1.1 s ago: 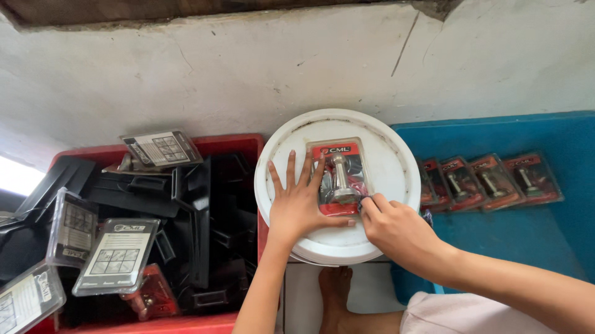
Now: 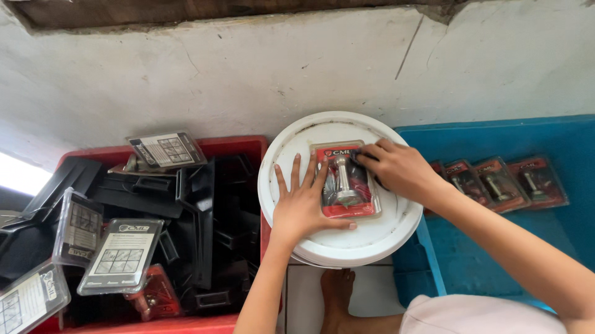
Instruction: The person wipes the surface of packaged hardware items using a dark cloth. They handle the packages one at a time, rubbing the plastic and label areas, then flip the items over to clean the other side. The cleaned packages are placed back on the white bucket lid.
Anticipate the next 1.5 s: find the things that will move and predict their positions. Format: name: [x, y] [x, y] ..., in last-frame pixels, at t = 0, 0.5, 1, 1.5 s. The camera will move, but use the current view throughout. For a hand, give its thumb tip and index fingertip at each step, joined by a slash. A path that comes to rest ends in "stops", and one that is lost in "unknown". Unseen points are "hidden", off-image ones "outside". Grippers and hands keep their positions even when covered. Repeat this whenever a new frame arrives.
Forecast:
dark cloth: [358, 156] [332, 148] [345, 147] [363, 178]
right hand: [371, 165]/[364, 161] [356, 149]/[340, 153] [365, 149]/[349, 152] [381, 195]/[373, 196]

